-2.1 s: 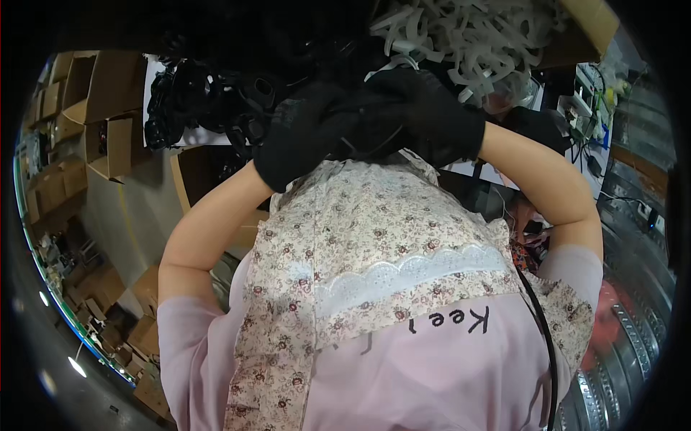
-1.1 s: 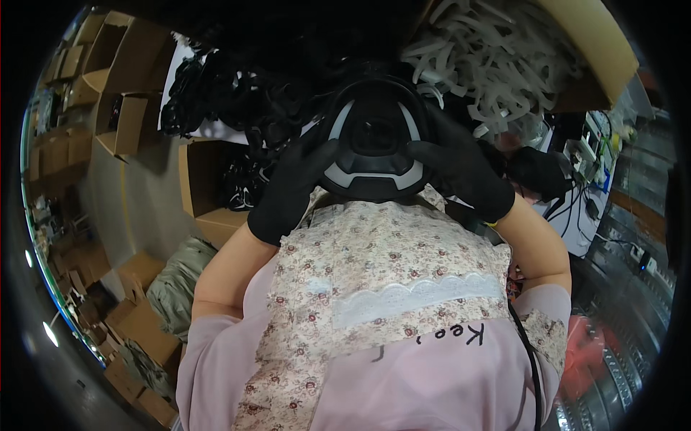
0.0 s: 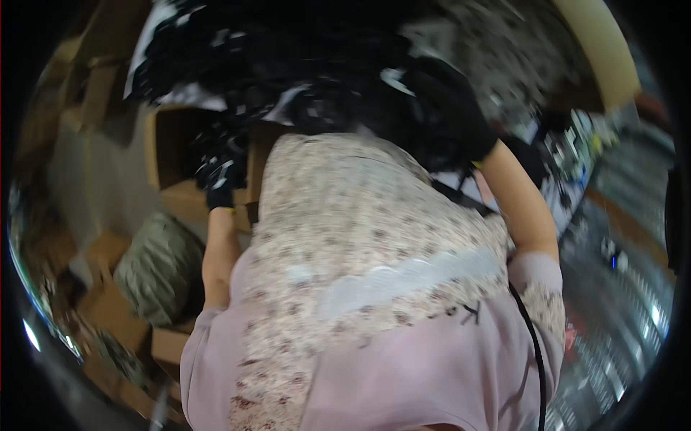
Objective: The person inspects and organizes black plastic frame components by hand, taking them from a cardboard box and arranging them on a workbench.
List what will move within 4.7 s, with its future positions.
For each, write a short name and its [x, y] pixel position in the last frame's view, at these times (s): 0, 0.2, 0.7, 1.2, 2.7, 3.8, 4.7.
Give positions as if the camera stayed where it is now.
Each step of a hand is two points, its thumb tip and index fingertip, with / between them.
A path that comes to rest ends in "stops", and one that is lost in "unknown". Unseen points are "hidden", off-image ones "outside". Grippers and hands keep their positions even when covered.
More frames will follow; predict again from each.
black plastic frame: [322, 111] [322, 111] [322, 111] [322, 111] [322, 111] [353, 97] [351, 78]
white U-shaped plastic trim: [397, 80] [404, 77] [425, 74] [425, 74] [418, 76] [449, 104] [414, 167]
left hand: [219, 158]/[222, 151] [235, 141]/[235, 130] [523, 321]/[531, 313] [550, 395]/[560, 380] [281, 117]/[306, 96] [347, 76]/[345, 66] [334, 84]/[346, 67]
right hand: [419, 82]/[407, 74] [449, 81]/[438, 68] [484, 112]/[475, 102] [482, 111]/[474, 103] [422, 91]/[417, 80] [471, 117]/[472, 100] [408, 161]/[396, 139]

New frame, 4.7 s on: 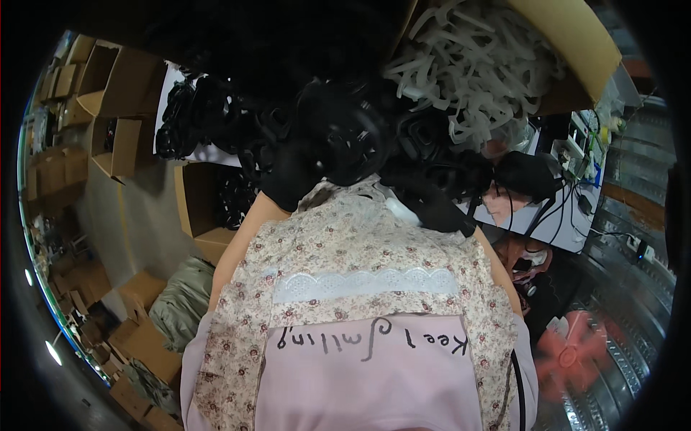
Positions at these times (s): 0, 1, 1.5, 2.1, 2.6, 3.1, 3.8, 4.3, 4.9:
black plastic frame: [343, 131] [384, 164] [384, 176] [378, 136] [364, 173] [372, 127] [368, 169] [353, 134] [310, 160]
white U-shaped plastic trim: [402, 209] [389, 151] [388, 169] [384, 135] [363, 175] [369, 139] [371, 190] [350, 157] [310, 172]
left hand: [321, 145]/[330, 127] [353, 145]/[354, 118] [375, 159]/[365, 118] [358, 136]/[357, 115] [351, 169]/[357, 142] [335, 135]/[336, 118] [355, 162]/[358, 141] [316, 171]/[320, 138] [291, 184]/[277, 155]
right hand: [400, 203]/[387, 184] [414, 126]/[408, 109] [412, 144]/[407, 122] [422, 131]/[429, 107] [380, 164]/[377, 138] [387, 147]/[396, 107] [382, 154]/[375, 129] [383, 159]/[381, 133] [357, 166]/[352, 135]

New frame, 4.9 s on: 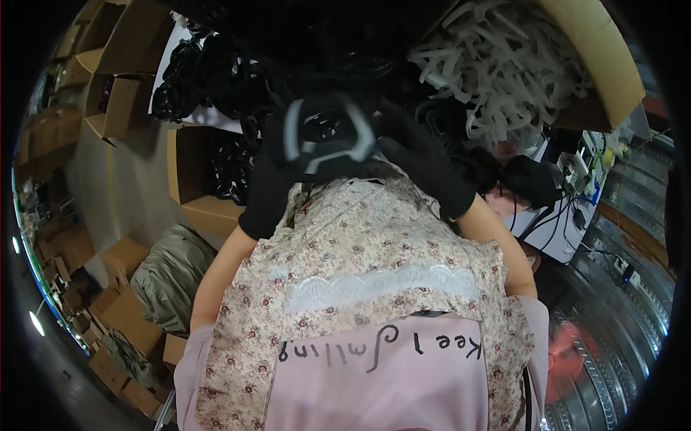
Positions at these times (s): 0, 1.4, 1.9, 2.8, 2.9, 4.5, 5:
black plastic frame: hidden [348, 128] [384, 92] [425, 111] [424, 111] [421, 145] [414, 151]
white U-shaped plastic trim: hidden hidden [494, 84] [425, 102] [424, 103] [424, 139] [417, 143]
left hand: [303, 154]/[291, 121] [345, 135]/[338, 120] [363, 83]/[361, 76] [409, 107]/[398, 72] [409, 109]/[397, 74] [417, 138]/[414, 87] [411, 125]/[405, 89]
right hand: [382, 144]/[378, 111] [492, 71]/[501, 66] [502, 107]/[513, 90] [462, 108]/[473, 90] [462, 108]/[471, 88] [449, 150]/[452, 103] [445, 140]/[443, 115]

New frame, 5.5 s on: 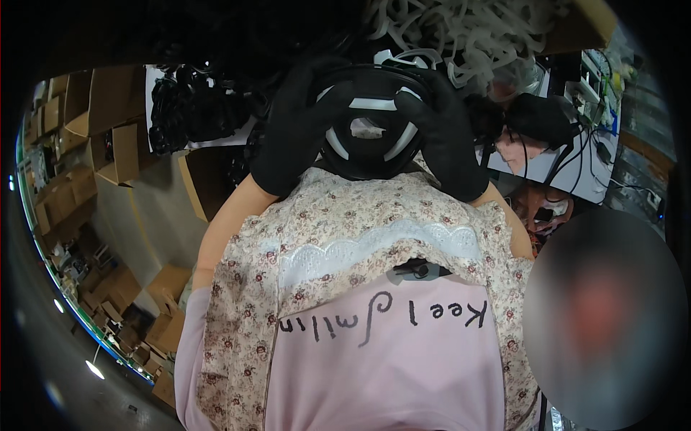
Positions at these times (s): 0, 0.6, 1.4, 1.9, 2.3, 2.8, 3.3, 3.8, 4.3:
black plastic frame: [369, 122] [356, 95] [363, 78] [370, 115] [371, 120] [375, 116] [361, 79] [348, 121] [209, 163]
white U-shaped plastic trim: [370, 115] [369, 96] [366, 95] [375, 134] [373, 138] [375, 134] [362, 96] [353, 139] [208, 163]
white U-shaped plastic trim: [397, 59] [397, 59] [397, 59] [397, 59] [397, 59] [397, 59] [397, 59] [397, 59] [369, 67]
left hand: [349, 91]/[345, 64] [355, 101]/[348, 58] [333, 74]/[333, 50] [352, 119]/[355, 84] [349, 119]/[355, 95] [351, 104]/[356, 84] [327, 86]/[321, 53] [307, 78]/[315, 51] [196, 171]/[199, 155]
right hand: [400, 96]/[398, 77] [414, 75]/[436, 30] [392, 83]/[392, 59] [376, 107]/[364, 73] [371, 98]/[363, 69] [371, 91]/[359, 71] [404, 77]/[393, 62] [396, 106]/[375, 99] [373, 86]/[362, 67]

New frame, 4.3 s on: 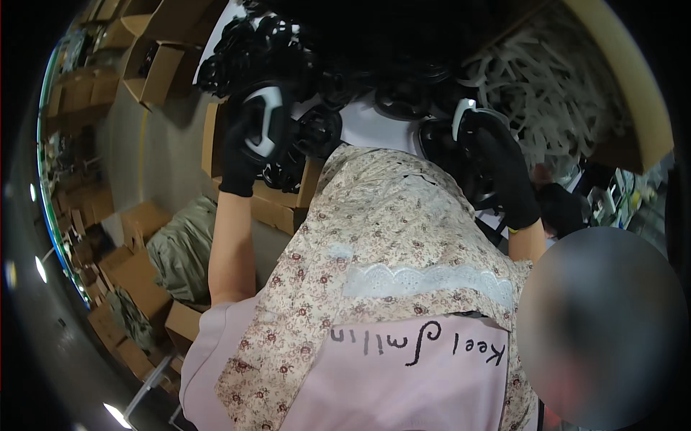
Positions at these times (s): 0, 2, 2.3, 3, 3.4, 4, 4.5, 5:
black plastic frame: hidden [465, 133] [461, 132] [467, 145] [467, 154] [468, 154] [473, 153] [471, 163]
white U-shaped plastic trim: [475, 116] [510, 128] [496, 132] [472, 140] [473, 146] [472, 147] [480, 153] [480, 158]
left hand: [249, 125]/[258, 110] [431, 116]/[439, 81] [430, 112]/[440, 91] [447, 109]/[445, 87] [450, 119]/[445, 91] [463, 139]/[455, 97] [468, 149]/[453, 100] [469, 146]/[454, 108]
right hand: [476, 136]/[469, 114] [497, 139]/[488, 126] [481, 136]/[478, 126] [494, 152]/[493, 128] [496, 157]/[497, 133] [492, 157]/[494, 134] [510, 143]/[521, 106] [510, 139]/[504, 125]

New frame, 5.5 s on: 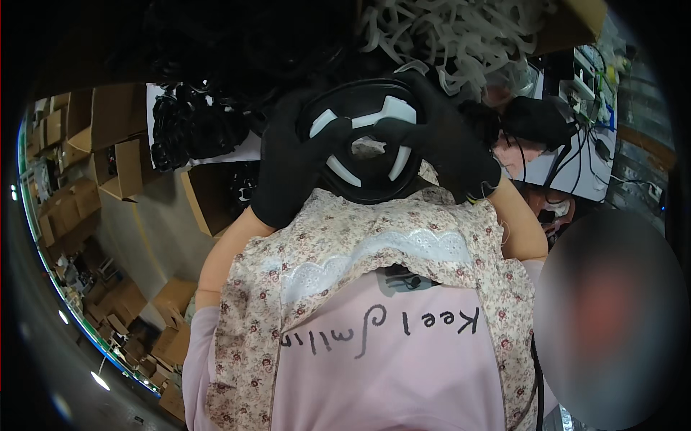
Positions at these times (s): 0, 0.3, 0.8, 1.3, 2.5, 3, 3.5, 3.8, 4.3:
black plastic frame: [364, 141] [373, 145] [369, 130] [358, 121] [359, 123] [364, 134] [367, 138] [361, 113] [352, 116]
left hand: [350, 124]/[331, 99] [353, 139]/[332, 108] [343, 120]/[325, 95] [350, 108]/[349, 71] [349, 132]/[345, 88] [344, 136]/[348, 109] [340, 131]/[348, 104] [332, 113]/[337, 95] [336, 159]/[323, 118]
right hand: [385, 118]/[381, 86] [399, 127]/[387, 87] [391, 91]/[385, 73] [370, 102]/[362, 56] [374, 121]/[362, 78] [368, 126]/[362, 90] [369, 124]/[361, 94] [371, 98]/[359, 69] [380, 152]/[380, 116]

